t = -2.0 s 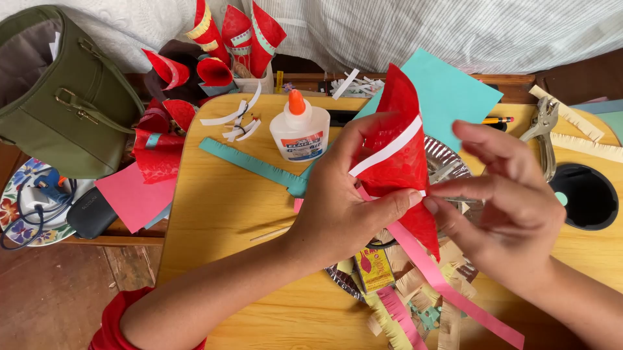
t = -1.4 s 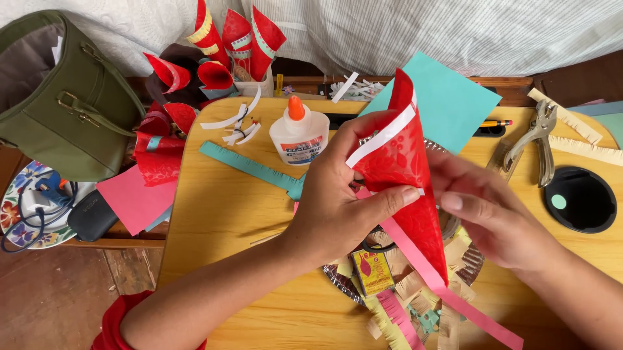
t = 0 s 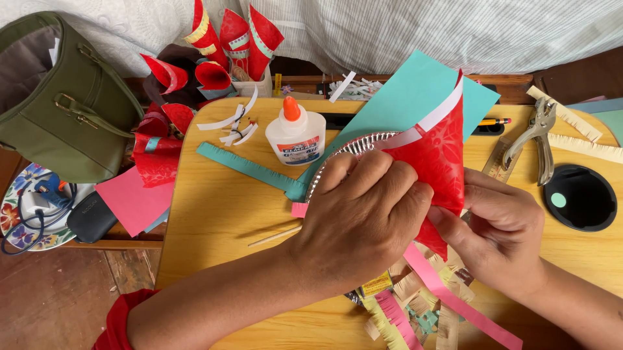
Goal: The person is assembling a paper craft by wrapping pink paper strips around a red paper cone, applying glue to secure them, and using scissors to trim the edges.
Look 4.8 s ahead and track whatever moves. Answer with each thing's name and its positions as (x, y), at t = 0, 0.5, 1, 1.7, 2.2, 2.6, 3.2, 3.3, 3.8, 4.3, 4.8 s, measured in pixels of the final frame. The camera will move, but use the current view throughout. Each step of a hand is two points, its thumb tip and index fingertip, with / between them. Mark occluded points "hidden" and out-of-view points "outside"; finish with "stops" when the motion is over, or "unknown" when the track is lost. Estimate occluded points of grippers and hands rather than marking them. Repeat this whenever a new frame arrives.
red patterned paper cone: (433, 163) (431, 163) (431, 162) (433, 162) (444, 137) (474, 115) (472, 117) (471, 118) (466, 119) stops
yellow matchbox: (376, 284) (376, 284) (376, 284) (376, 284) (376, 284) (376, 284) (376, 284) (376, 284) (379, 283) (347, 280) (239, 138)
left hand: (398, 183)/(402, 211) (403, 185)/(399, 215) (409, 188)/(395, 218) (399, 185)/(393, 221) (351, 150)/(352, 171) (356, 246)/(341, 248) (295, 232)/(299, 250) (325, 228)/(342, 230) (362, 310)/(348, 276) (343, 296)/(336, 263) (242, 158)/(223, 135)
right hand: (432, 210)/(431, 211) (429, 210)/(434, 218) (427, 212)/(431, 226) (425, 214)/(434, 222) (452, 169)/(448, 149) (485, 137)/(475, 125) (482, 138)/(468, 117) (481, 139)/(467, 119) (478, 140)/(463, 123) (474, 140)/(462, 120) (473, 141)/(459, 115)

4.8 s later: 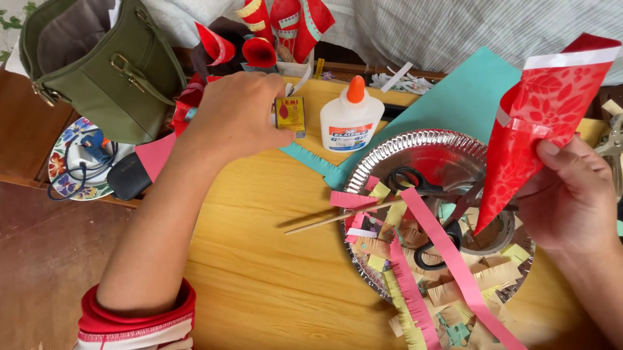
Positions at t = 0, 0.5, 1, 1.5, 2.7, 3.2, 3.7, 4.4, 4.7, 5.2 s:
red patterned paper cone: (535, 124) (532, 123) (525, 124) (532, 123) (621, 104) (600, 105) (587, 103) (581, 110) (577, 108) (565, 111)
yellow matchbox: (290, 114) (302, 120) stops
pink fringed paper strip: (411, 295) (411, 295) (434, 347) (512, 229) (452, 222) (448, 225) (448, 220) (458, 264) (444, 257) (424, 232)
left hand: (288, 136)/(272, 109) (339, 225)/(357, 215) (388, 302)/(420, 305) (446, 238)/(440, 236) (455, 186)/(438, 197) (412, 269)/(393, 229) (422, 205)/(415, 199) (420, 260)/(409, 257) (398, 227)/(397, 238) (399, 233)/(406, 243)
right hand: (545, 148)/(531, 119) (539, 147)/(529, 129) (534, 148)/(526, 130) (536, 148)/(525, 127) outside (611, 131)/(602, 96) (596, 126)/(586, 95) (590, 134)/(584, 117) (584, 134)/(578, 117) (574, 133)/(563, 115)

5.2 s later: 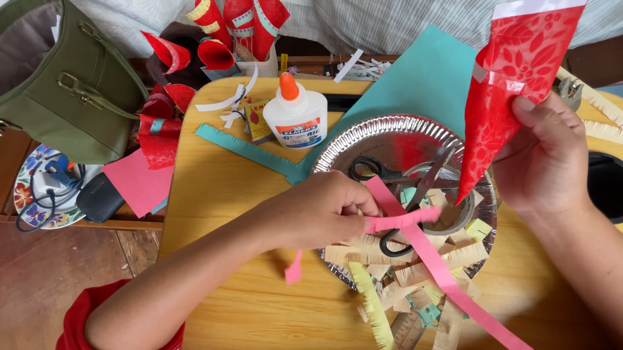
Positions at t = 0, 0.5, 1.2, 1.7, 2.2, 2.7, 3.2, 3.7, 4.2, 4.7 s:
red patterned paper cone: (508, 83) (502, 88) (497, 92) (466, 118) (451, 135) (450, 141) (476, 144) (456, 138) (463, 137) (449, 137)
pink fringed paper strip: (375, 224) (378, 220) (411, 225) (413, 198) (429, 207) (437, 196) (450, 202) (448, 184) (464, 209) (453, 193)
left hand: (363, 224)/(373, 232) (369, 225)/(365, 232) (412, 213)/(388, 228) (408, 207)/(420, 211) (427, 197)/(427, 205) (436, 192)/(419, 205) (461, 201)/(439, 205) (453, 177)/(421, 189) (455, 209)/(445, 214) (440, 193)/(441, 204)
right hand: (519, 104)/(508, 88) (512, 108)/(501, 87) (509, 110)/(499, 93) (470, 149)/(471, 133) (454, 168)/(453, 150) (449, 173)/(457, 160) (460, 177)/(467, 144) (449, 181)/(461, 141) (457, 179)/(474, 161) (446, 188)/(474, 144)

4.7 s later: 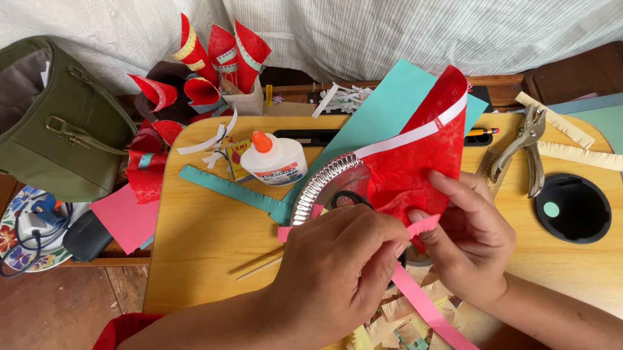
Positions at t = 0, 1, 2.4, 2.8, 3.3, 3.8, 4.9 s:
pink fringed paper strip: (417, 228) (413, 231) (406, 226) (410, 230) (407, 228) (404, 225) (401, 223)
left hand: (395, 236)/(399, 245) (392, 240)/(389, 250) (393, 238)/(384, 244) (397, 243)/(388, 250) (395, 238)/(386, 244) (391, 232)/(382, 243) (389, 230)/(380, 241)
right hand: (416, 219)/(437, 176) (421, 231)/(434, 188) (422, 224)/(429, 191) (425, 232)/(431, 196) (423, 228)/(429, 195) (423, 227)/(429, 197) (423, 226)/(432, 202)

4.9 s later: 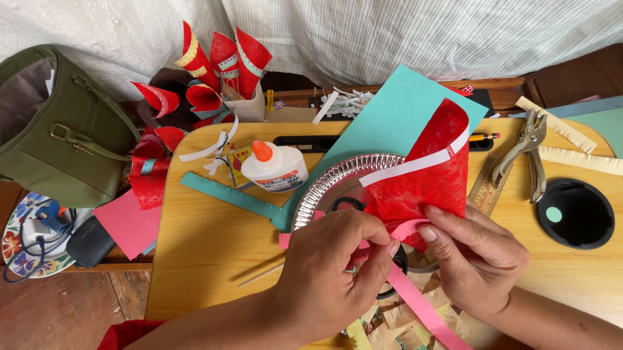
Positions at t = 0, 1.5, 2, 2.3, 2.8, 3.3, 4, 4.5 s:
red patterned paper cone: (421, 183) (449, 222) (450, 191) (451, 190) (409, 185) (405, 183) (391, 189) (390, 188)
pink fringed paper strip: (402, 230) (377, 215) (397, 223) (383, 230) (354, 232) (363, 231) (361, 232) (356, 230)
left hand: (390, 239)/(380, 249) (377, 223)/(373, 232) (388, 222)/(375, 228) (402, 236)/(374, 207) (388, 221)/(390, 210) (401, 227)/(402, 199) (409, 234)/(404, 198) (399, 222)/(396, 175)
right hand: (425, 233)/(433, 209) (437, 255)/(494, 185) (432, 223)/(488, 173) (429, 226)/(482, 171) (404, 248)/(436, 166) (382, 245)/(390, 184) (376, 243)/(384, 185) (377, 250)/(391, 177)

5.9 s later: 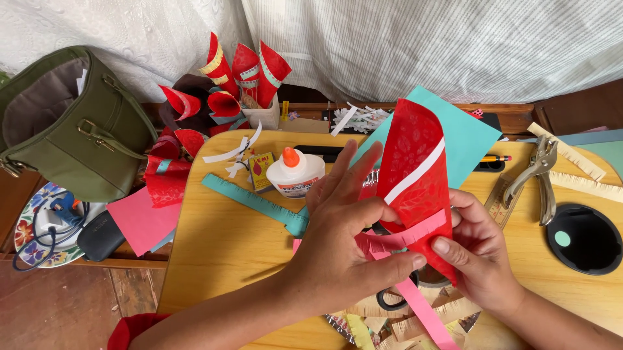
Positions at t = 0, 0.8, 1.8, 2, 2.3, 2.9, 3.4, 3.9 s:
red patterned paper cone: (417, 190) (424, 193) (419, 190) (426, 189) (475, 182) (462, 211) (411, 239) (389, 217)
pink fringed paper strip: (394, 240) (399, 243) (419, 235) (396, 229) (419, 220) (506, 279) (474, 302) (430, 280)
left hand: (420, 259)/(394, 238) (419, 256)/(405, 241) (409, 235)/(400, 247) (418, 257)/(401, 187) (421, 241)/(412, 224) (461, 336)/(455, 327) (413, 264)/(397, 272) (403, 256)/(388, 262)
right hand: (438, 243)/(436, 194) (439, 244)/(432, 207) (423, 264)/(428, 192) (430, 256)/(424, 205) (445, 248)/(429, 214) (510, 204)/(418, 225) (475, 206)/(465, 164) (450, 242)/(412, 235)

